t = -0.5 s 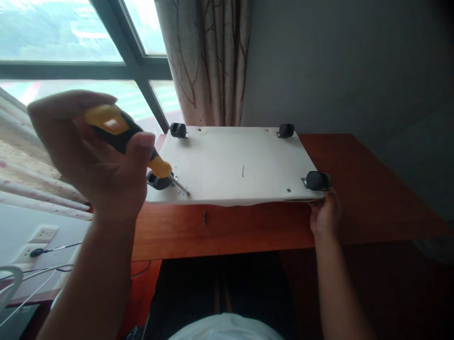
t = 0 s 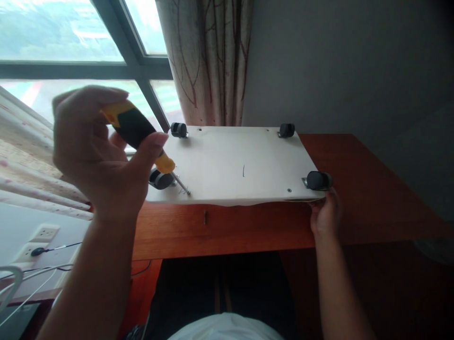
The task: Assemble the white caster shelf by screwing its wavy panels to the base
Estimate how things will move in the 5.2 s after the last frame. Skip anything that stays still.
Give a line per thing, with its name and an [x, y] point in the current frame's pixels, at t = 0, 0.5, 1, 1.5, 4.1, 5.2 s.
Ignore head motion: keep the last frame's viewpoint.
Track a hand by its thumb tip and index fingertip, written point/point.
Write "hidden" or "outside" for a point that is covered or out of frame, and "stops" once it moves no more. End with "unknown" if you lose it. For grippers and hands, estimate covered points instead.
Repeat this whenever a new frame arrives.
yellow and black screwdriver: [142, 139] [143, 138] [151, 138] [148, 141] [145, 143] [156, 140]
left hand: [157, 138]/[105, 114] [160, 137]/[111, 104] [180, 145]/[136, 98] [157, 129]/[122, 102] [169, 140]/[123, 108] [181, 141]/[138, 100]

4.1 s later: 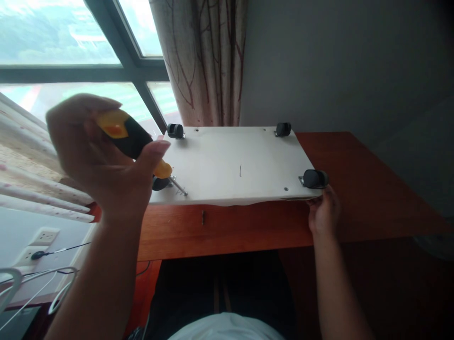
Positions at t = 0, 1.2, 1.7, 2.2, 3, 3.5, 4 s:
yellow and black screwdriver: [138, 144] [148, 141] hidden hidden [143, 146] [130, 134] [118, 123]
left hand: [162, 141]/[116, 111] [174, 143]/[130, 103] unknown
right hand: [323, 187]/[318, 183] [327, 187]/[318, 183] [325, 187]/[318, 183] [325, 187]/[318, 183] [324, 188]/[318, 183] [329, 189]/[320, 184] [222, 234]/[220, 226]

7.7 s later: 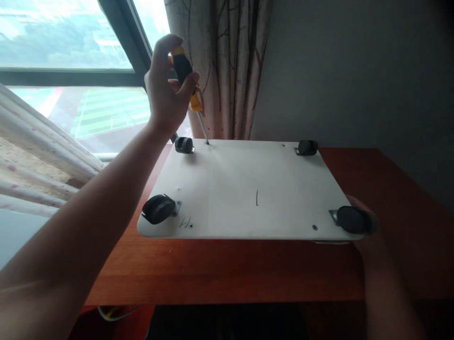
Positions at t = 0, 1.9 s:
left hand: [196, 82]/[186, 46] [200, 78]/[197, 59]

